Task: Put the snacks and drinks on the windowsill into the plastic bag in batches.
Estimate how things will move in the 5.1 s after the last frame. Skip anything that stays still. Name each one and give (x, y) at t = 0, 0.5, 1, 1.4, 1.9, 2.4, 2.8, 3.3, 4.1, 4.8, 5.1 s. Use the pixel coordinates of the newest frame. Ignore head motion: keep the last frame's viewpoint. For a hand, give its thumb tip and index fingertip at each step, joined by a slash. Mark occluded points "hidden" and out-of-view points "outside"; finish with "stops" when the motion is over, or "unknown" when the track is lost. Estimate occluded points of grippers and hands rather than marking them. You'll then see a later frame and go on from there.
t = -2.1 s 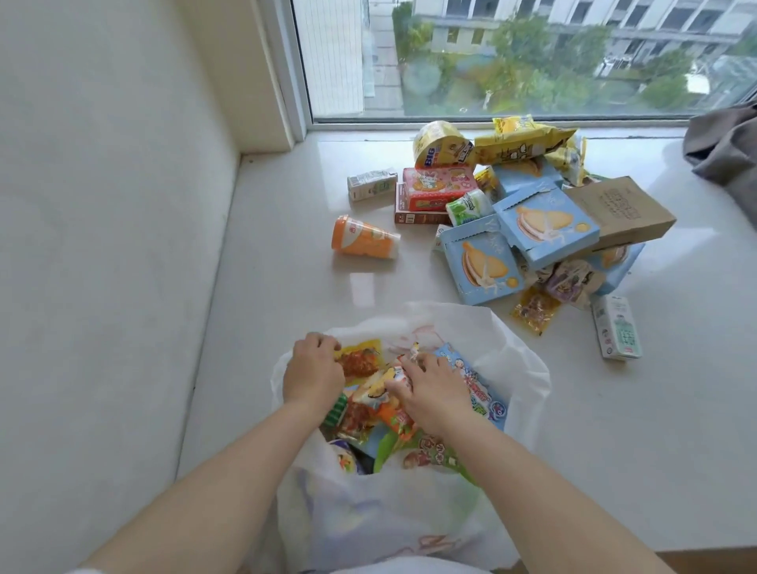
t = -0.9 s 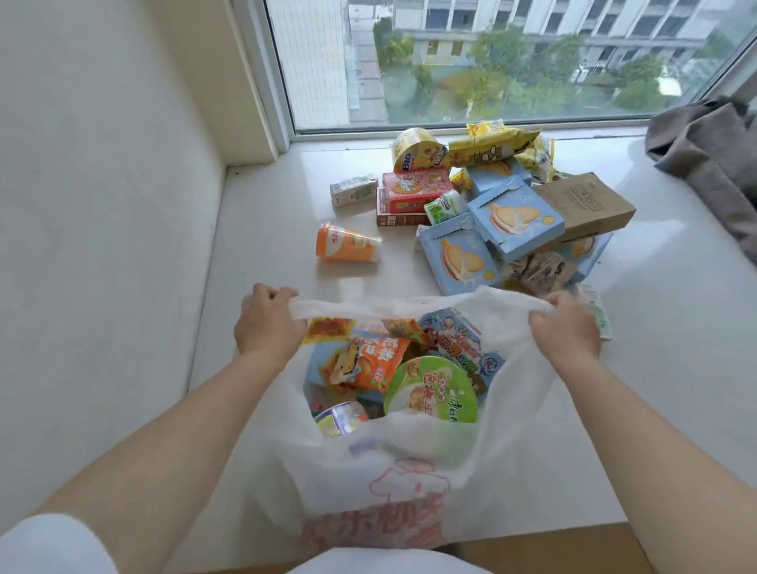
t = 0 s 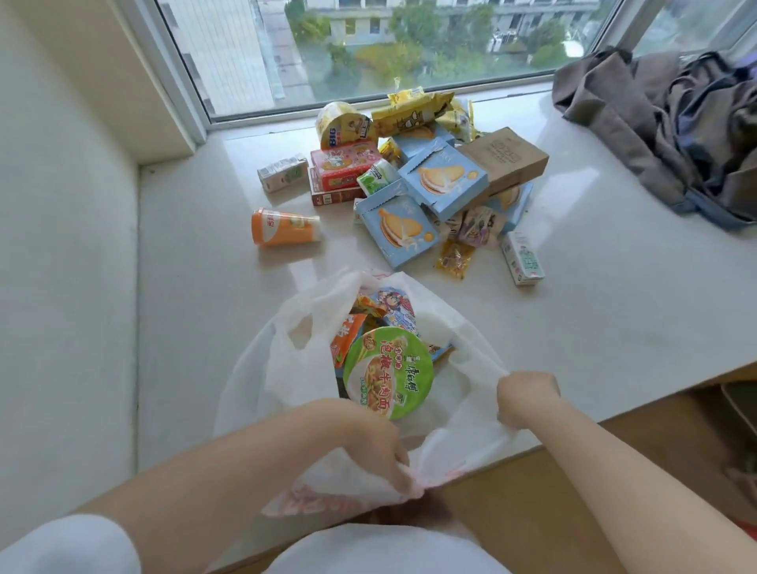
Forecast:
white plastic bag: (367, 396) (374, 406) (385, 382) stops
white milk carton: (522, 258) (522, 258) (522, 258) (521, 248) (514, 257) (496, 244) (512, 254) (529, 261) (499, 261) (428, 335) (444, 359)
bunch of yellow and purple snack packets: (466, 241) (466, 241) (466, 241) (470, 238) (475, 236) (481, 222) (486, 227) (492, 243) (420, 261) (308, 361) (326, 375)
left hand: (417, 477)/(402, 459) (373, 287)/(377, 279) (453, 248)/(450, 246) (464, 259)/(447, 256) (476, 243)/(461, 244) (487, 217)/(470, 216) (499, 227)/(471, 216) (498, 248)/(469, 224) (439, 264)/(408, 253) (325, 367)/(279, 330) (344, 384)/(318, 333)
right hand: (509, 398)/(507, 393) (433, 290)/(437, 257) (494, 264)/(490, 262) (512, 254)/(533, 237) (519, 268)/(527, 251) (500, 251)/(493, 227) (521, 266)/(523, 248) (531, 269)/(543, 256) (482, 267)/(499, 256) (422, 343)/(435, 327) (439, 371)/(451, 347)

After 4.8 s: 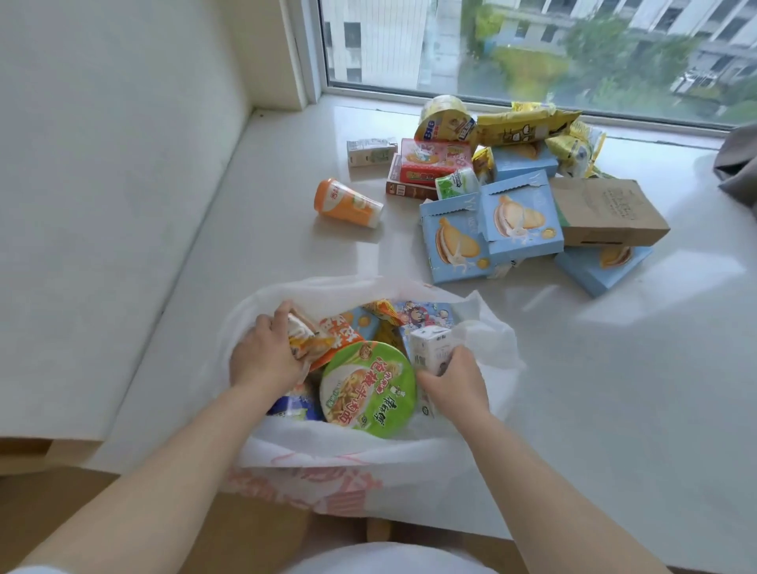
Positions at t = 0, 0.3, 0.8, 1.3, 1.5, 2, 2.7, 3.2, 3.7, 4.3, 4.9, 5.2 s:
white milk carton: (431, 365) (439, 396) (449, 418) stops
bunch of yellow and purple snack packets: (305, 337) (318, 358) (317, 371) (316, 383) (316, 383) (316, 383) (316, 383) (316, 383) (316, 383) hidden hidden hidden
light blue cookie box: (455, 239) (455, 239) (455, 239) (455, 239) (455, 239) (450, 239) (407, 253) (372, 305) (328, 341) (312, 346) (327, 361) (327, 361)
light blue cookie box: (520, 215) (520, 215) (520, 215) (520, 215) (520, 215) (514, 225) (484, 270) (464, 325) (417, 334) (416, 352) stops
left hand: (313, 350)/(286, 297) (324, 375)/(323, 315) (345, 382)/(348, 324) (399, 258)/(395, 240) (417, 243)/(412, 230) (445, 242)/(431, 259) (402, 260)/(386, 259) (346, 334)/(349, 294) (289, 376)/(320, 334) (353, 335)/(351, 326) (426, 249)/(426, 219) (443, 235)/(450, 212)
right hand: (419, 370)/(441, 360) (426, 406)/(451, 387) (433, 395)/(442, 361) (452, 276)/(457, 257) (482, 235)/(500, 213) (521, 224)/(553, 225) (496, 278)/(517, 275) (477, 336)/(500, 332) (435, 391)/(442, 352) (412, 352)/(411, 336) (476, 258)/(475, 251) (474, 243)/(478, 227)

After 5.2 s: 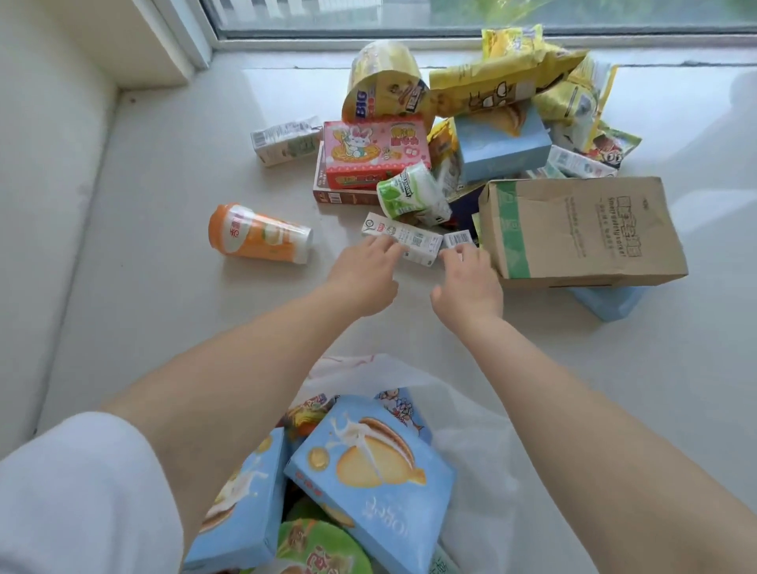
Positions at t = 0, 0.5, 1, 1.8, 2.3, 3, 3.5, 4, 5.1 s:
white plastic bag: (355, 485) (355, 485) (355, 485) (355, 485) (355, 485) (355, 485) (355, 485) (355, 485) (307, 510)
brown cardboard box with green stripe: (582, 231) (635, 231) (688, 264) stops
white milk carton: (402, 239) (415, 245) (418, 256) (411, 274) (407, 274) (391, 283) (284, 426) (231, 520) (183, 556)
white milk carton: (461, 251) (461, 251) (461, 251) (460, 263) (460, 261) (439, 266) (395, 414) (335, 516) (312, 498)
green and yellow cartoon snack packet: hidden (535, 213) (551, 204) (501, 251) (502, 249) (463, 274) (442, 434) (350, 522) (350, 479)
small amber snack packet: hidden hidden (409, 223) (397, 242) (393, 243) (382, 249) hidden hidden (196, 459)
white milk carton: hidden hidden (497, 271) (509, 284) (516, 293) (504, 279) stops
left hand: (397, 274)/(405, 236) (407, 246)/(420, 219) (414, 270)/(406, 239) (407, 290)/(396, 260) (404, 291)/(389, 263) (394, 300)/(375, 271) (312, 422)/(280, 400) (251, 531)/(226, 485) outside
right hand: (441, 281)/(446, 252) (453, 277)/(495, 232) (501, 232)/(550, 195) (449, 267)/(480, 244) (448, 273)/(487, 234) (438, 285)/(459, 265) (366, 459)/(397, 402) (305, 553)/(335, 500) (396, 557)/(396, 536)

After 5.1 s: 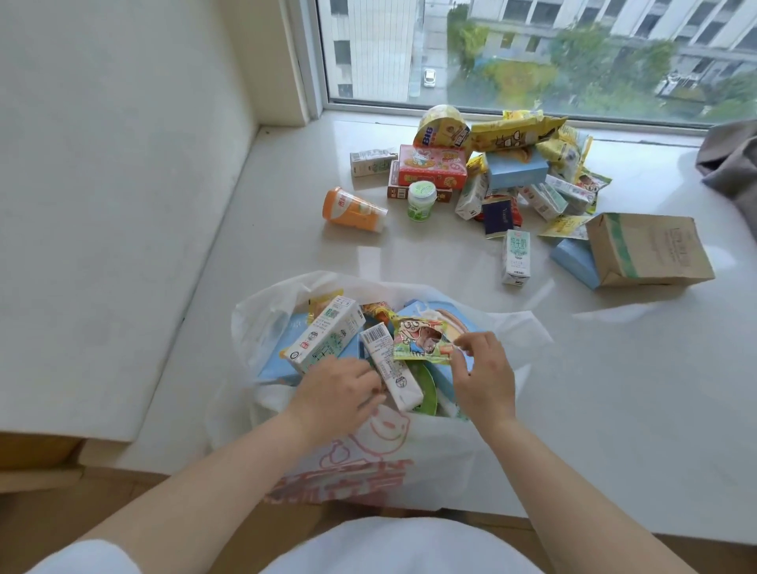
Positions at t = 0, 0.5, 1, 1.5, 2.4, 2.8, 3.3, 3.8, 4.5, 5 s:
white plastic bag: (373, 391) (371, 392) (384, 395) (372, 406) (412, 300) (410, 330) (407, 345) (393, 337) stops
orange milk tea cup: (355, 211) (355, 211) (355, 211) (355, 211) (355, 211) (355, 211) (355, 211) (356, 211) (348, 227) (407, 236)
green and white gum bottle: (421, 200) (421, 200) (421, 200) (421, 200) (421, 200) (421, 200) (421, 200) (421, 200) (433, 211) (480, 217)
left hand: (385, 399)/(371, 396) (363, 472)/(356, 470) (368, 367)/(350, 387) (326, 282)/(327, 269) (265, 139)/(268, 163) (302, 184)/(299, 189) (312, 211)/(331, 203) (379, 203)/(374, 193) (359, 223)/(369, 206) (422, 235)/(413, 214)
right hand: (458, 350)/(455, 350) (449, 420)/(456, 431) (475, 360)/(478, 350) (485, 303)/(486, 289) (577, 172)/(565, 186) (505, 221)/(505, 235) (481, 242)/(482, 246) (429, 201)/(440, 199) (425, 219)/(446, 202) (470, 216)/(496, 205)

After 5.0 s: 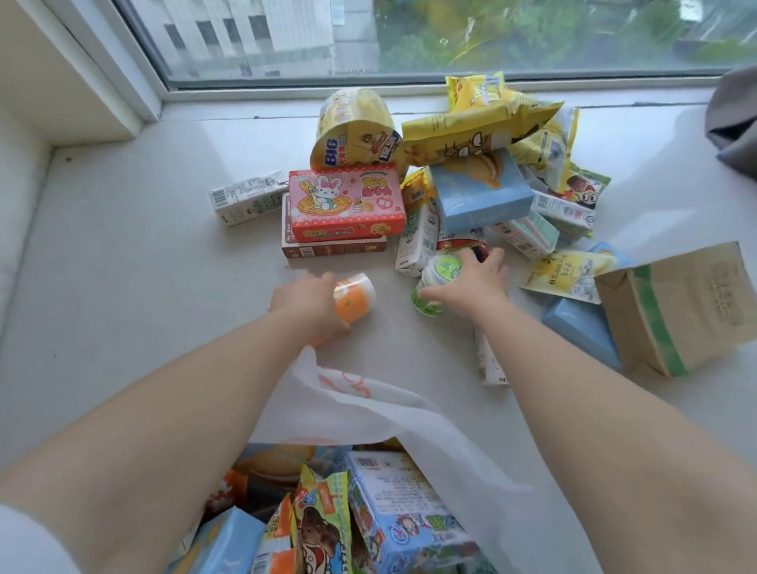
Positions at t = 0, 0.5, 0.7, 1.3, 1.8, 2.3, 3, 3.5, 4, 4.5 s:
orange milk tea cup: (331, 304) (341, 256) (345, 266) outside outside outside hidden hidden hidden hidden
green and white gum bottle: (436, 283) (440, 293) (460, 311) outside outside outside outside hidden hidden hidden
white milk carton: (490, 359) (490, 359) (490, 359) (490, 359) (490, 359) (490, 359) (490, 359) (490, 359) (497, 321) (480, 285)
flat pale yellow snack packet: (569, 273) (569, 273) (569, 273) (569, 273) (569, 273) (569, 273) (569, 273) (569, 273) (580, 270) (535, 276)
left hand: (349, 324)/(331, 282) (363, 288)/(330, 231) (373, 318)/(318, 236) outside/(284, 544) outside outside outside/(448, 477) (538, 364)/(504, 319) (503, 350)/(483, 288) (486, 302)/(452, 271)
right hand: (420, 287)/(457, 254) (416, 298)/(459, 268) (430, 323)/(484, 274) outside/(394, 542) outside/(452, 567) outside/(449, 558) outside/(545, 558) (622, 380)/(609, 341) (553, 292)/(553, 270) (536, 270)/(525, 263)

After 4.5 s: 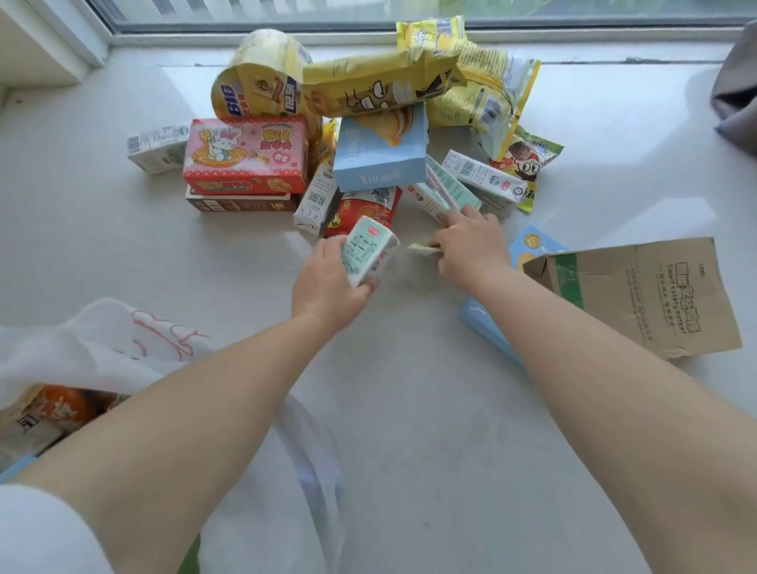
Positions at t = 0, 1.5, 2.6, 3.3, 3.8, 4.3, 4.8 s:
white milk carton: (367, 251) (367, 301) outside (124, 546) outside outside hidden
flat pale yellow snack packet: (435, 247) (410, 320) outside outside outside outside hidden
white milk carton: (442, 193) (437, 270) outside (171, 530) (186, 537) (186, 537) hidden
left hand: (375, 270)/(345, 234) (380, 331)/(343, 300) outside/(41, 551) outside/(81, 527) (78, 489)/(103, 404) (217, 232)/(220, 192) (268, 192)/(275, 110)
right hand: (438, 242)/(435, 234) (401, 302)/(424, 277) outside/(163, 546) outside/(162, 493) (126, 480)/(164, 413) (297, 257)/(308, 220) (310, 190)/(331, 166)

